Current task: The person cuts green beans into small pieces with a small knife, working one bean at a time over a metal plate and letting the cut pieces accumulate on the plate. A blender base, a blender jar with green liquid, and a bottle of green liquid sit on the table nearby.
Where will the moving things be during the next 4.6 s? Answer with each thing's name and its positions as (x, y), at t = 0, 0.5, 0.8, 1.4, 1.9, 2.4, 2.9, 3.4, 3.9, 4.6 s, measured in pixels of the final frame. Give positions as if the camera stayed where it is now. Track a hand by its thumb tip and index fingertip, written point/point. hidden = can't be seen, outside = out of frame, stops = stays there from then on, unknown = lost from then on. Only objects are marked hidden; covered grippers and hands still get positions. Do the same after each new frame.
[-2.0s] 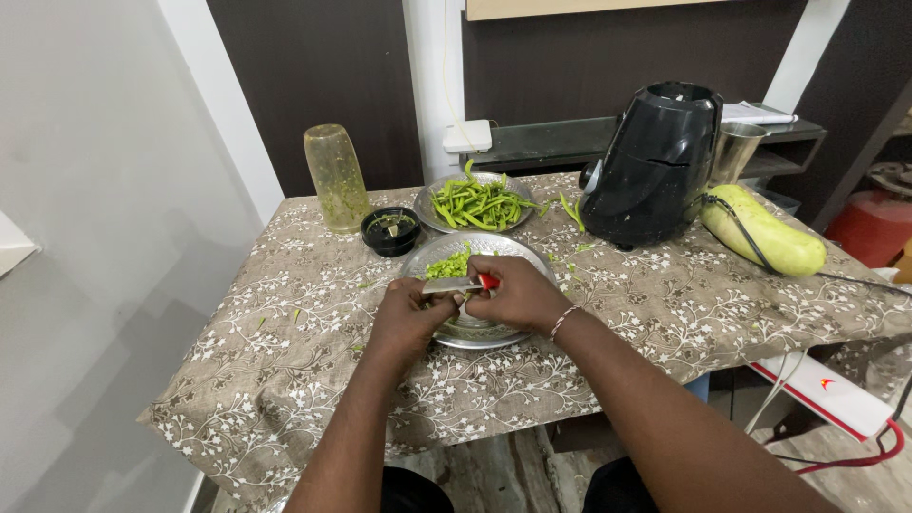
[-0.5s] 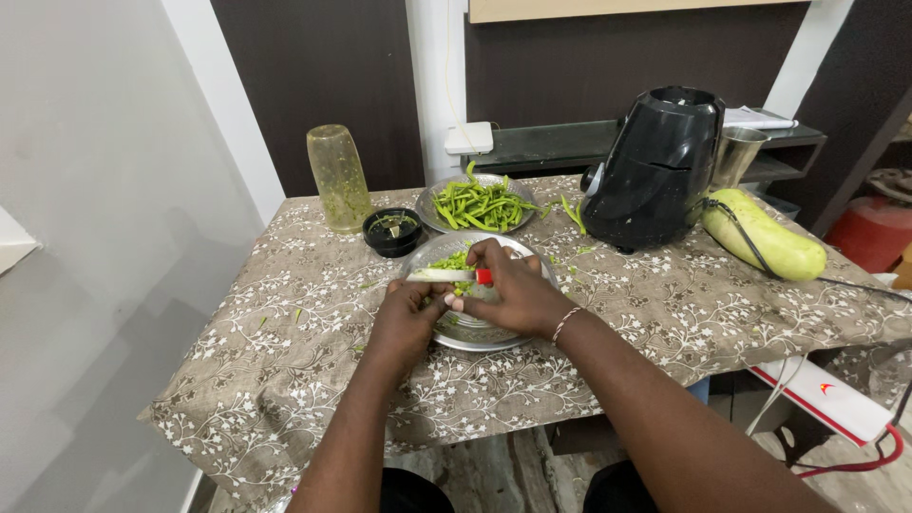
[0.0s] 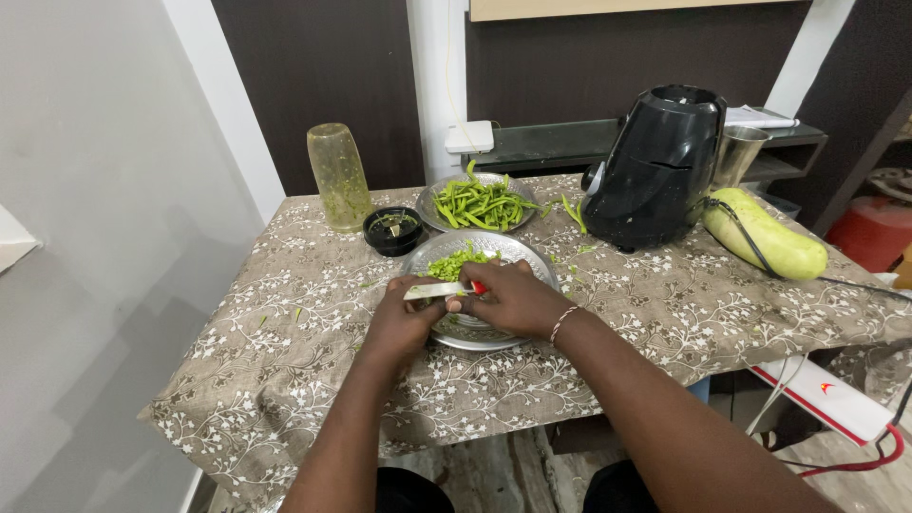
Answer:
small knife with red handle: (466, 288) (470, 280) (478, 255) (513, 237) (556, 235) (567, 224) (552, 220) (543, 228) stops
left hand: (447, 303)/(435, 284) (451, 293)/(447, 289) (454, 298)/(449, 296) (446, 294)/(447, 290) (432, 307)/(436, 280) (415, 284)/(421, 267) (461, 244)/(477, 209) (474, 232)/(470, 224) (471, 219)/(457, 227) (472, 221)/(459, 222)
right hand: (451, 309)/(470, 295) (452, 322)/(466, 283) (485, 260)/(480, 256) (494, 253)/(510, 236) (552, 251)/(560, 230) (566, 248)/(576, 225) (551, 238)/(560, 228) (547, 249)/(551, 245) stops

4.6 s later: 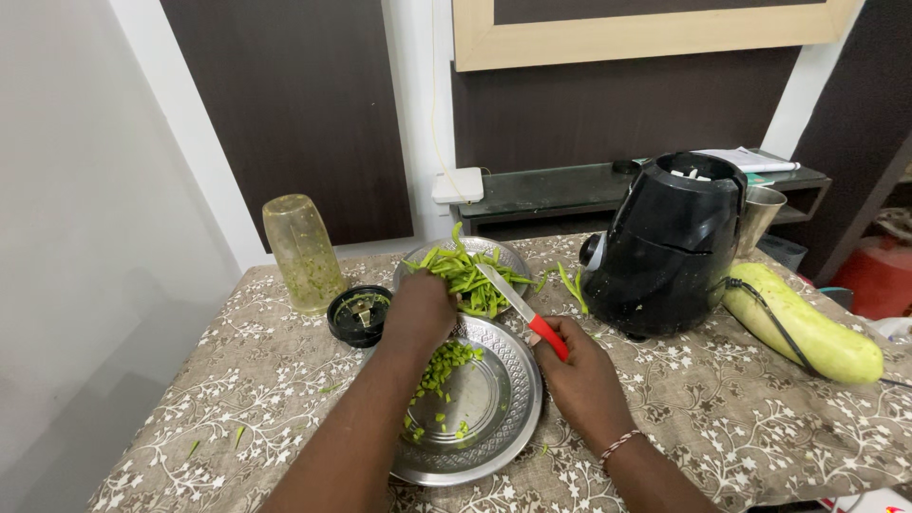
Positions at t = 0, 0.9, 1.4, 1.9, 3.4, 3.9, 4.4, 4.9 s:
small knife with red handle: (527, 313) (537, 312) (533, 312) (462, 304) (463, 338) (455, 333) (447, 328) (450, 326)
left hand: (455, 297)/(441, 296) (432, 332)/(440, 315) (416, 331)/(417, 313) (429, 336)/(427, 313) (435, 360)/(442, 341) (430, 355)/(439, 337) (428, 352)/(436, 336) (430, 346)/(439, 334)
right hand: (539, 343)/(538, 330) (544, 328)/(541, 323) (540, 326)/(541, 322) (459, 345)/(461, 307) (433, 374)/(458, 344) (434, 360)/(456, 327) (431, 358)/(450, 329) (438, 354)/(455, 316)

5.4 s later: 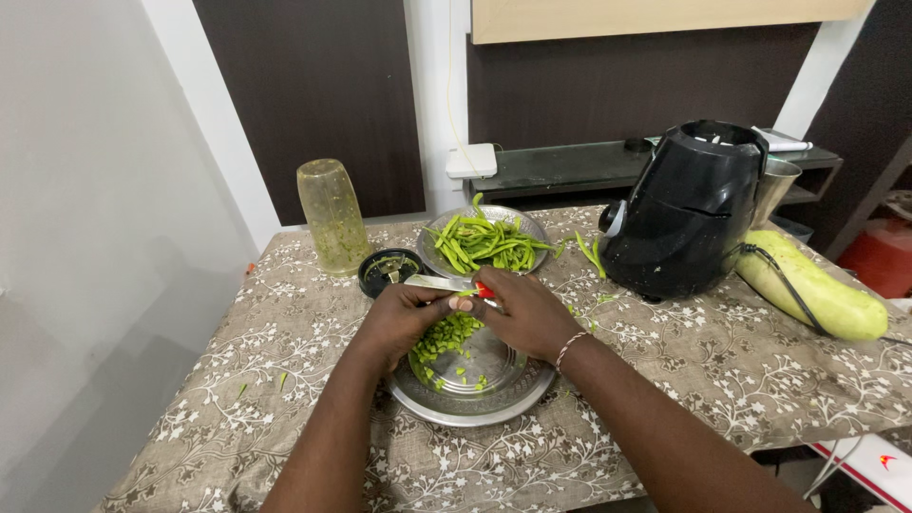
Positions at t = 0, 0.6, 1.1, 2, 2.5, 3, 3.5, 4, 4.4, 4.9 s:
small knife with red handle: (472, 288) (471, 289) (485, 265) (530, 290) (499, 312) (561, 254) (467, 310) (462, 311) (470, 314) (481, 301)
whole green bean: (460, 295) (461, 296) (438, 310) (435, 344) (434, 362) (425, 357) (393, 339) (395, 340) (396, 342) (404, 343)
left hand: (459, 307)/(462, 301) (457, 307)/(462, 297) (461, 306)/(462, 300) (439, 314)/(434, 308) (442, 335)/(436, 330) (428, 322)/(426, 317) (393, 299)/(412, 311) (395, 300)/(414, 312) (398, 301)/(415, 310) (403, 302)/(419, 314)
right hand: (461, 307)/(480, 282) (456, 309)/(487, 301) (486, 278)/(488, 279) (525, 311)/(517, 293) (513, 331)/(516, 314) (560, 283)/(551, 294) (458, 339)/(450, 364) (455, 345)/(428, 338) (463, 342)/(444, 348) (470, 313)/(460, 321)

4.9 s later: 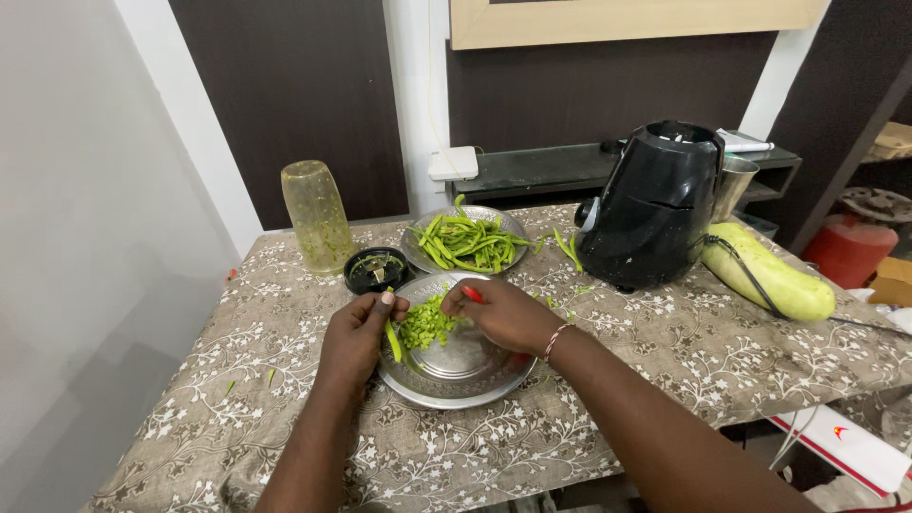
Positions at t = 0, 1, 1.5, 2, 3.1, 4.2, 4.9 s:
small knife with red handle: (466, 291) (448, 309) (517, 289) (499, 278) (492, 284) (525, 345) (515, 354)
whole green bean: (392, 333) (406, 332) (409, 310) (405, 325) (460, 347) stops
left hand: (391, 293)/(406, 305) (397, 297)/(409, 304) (411, 309)/(411, 307) (421, 323)/(425, 318) (453, 363)/(454, 351) (451, 357)/(465, 348) (455, 353)/(465, 348)
right hand: (455, 302)/(446, 311) (455, 326)/(445, 323) (506, 299)/(518, 257) (512, 298)/(507, 279) (503, 309)/(504, 289) (540, 363)/(529, 334) (532, 369)/(522, 354)

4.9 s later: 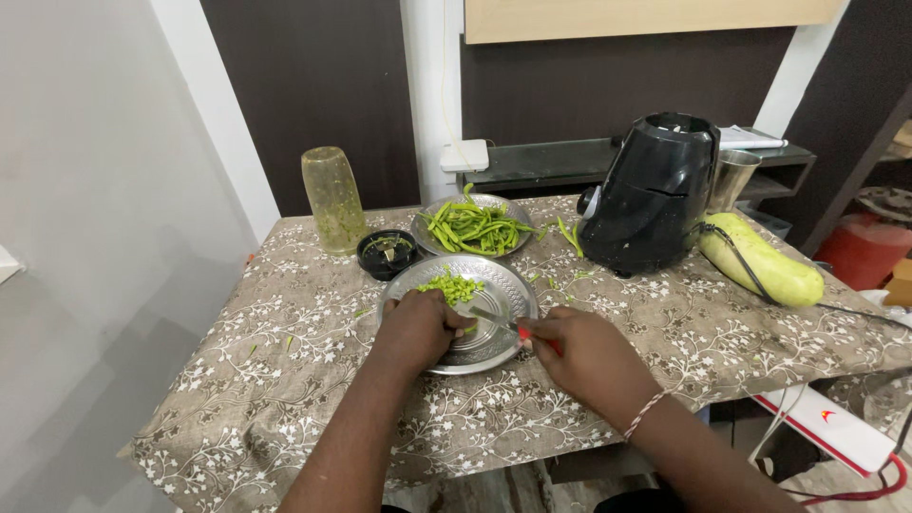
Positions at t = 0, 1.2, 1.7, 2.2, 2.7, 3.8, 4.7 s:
small knife with red handle: (516, 329) (483, 260) (487, 271) (452, 286) (450, 297) (451, 303) (448, 295)
whole green bean: (469, 329) (470, 288) (438, 293) (440, 297) stops
left hand: (461, 330)/(470, 326) (459, 297)/(467, 289) (438, 286)/(442, 280) (429, 303)/(438, 300) (429, 309)/(433, 299) (434, 315)/(434, 306) (431, 311)/(429, 298)
right hand: (531, 343)/(522, 329) (498, 268)/(490, 253) (502, 278)/(497, 266) (450, 310)/(458, 286) (433, 320)/(452, 303) (435, 326)/(456, 311) (438, 316)/(450, 304)

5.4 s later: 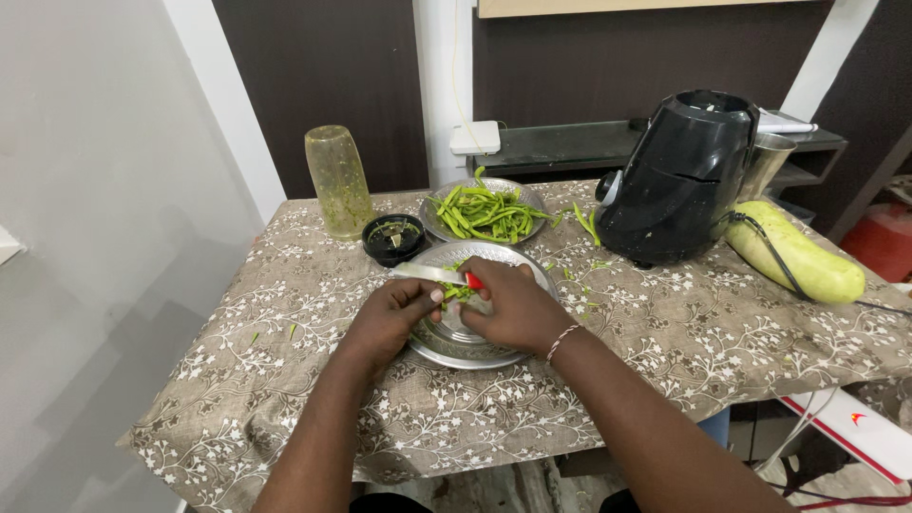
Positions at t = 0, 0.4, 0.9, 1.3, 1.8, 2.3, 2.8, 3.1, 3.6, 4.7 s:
small knife with red handle: (463, 279) (471, 283) (471, 289) (473, 288) (471, 270) (464, 288) (467, 298) (468, 282) stops
left hand: (442, 294)/(449, 298) (444, 297)/(446, 297) (444, 301)/(438, 295) (441, 305)/(440, 296) (443, 302)/(449, 299) (440, 301)/(428, 287) (449, 313)/(448, 302) (446, 301)/(449, 297) (444, 300)/(450, 292) (442, 298)/(438, 282)
right hand: (458, 314)/(463, 283) (466, 301)/(469, 285) (464, 309)/(467, 288) (471, 301)/(470, 280) (462, 305)/(475, 265) (443, 314)/(475, 296) (447, 319)/(479, 310) (449, 320)/(468, 280) (459, 281)/(468, 276) (446, 309)/(469, 292)

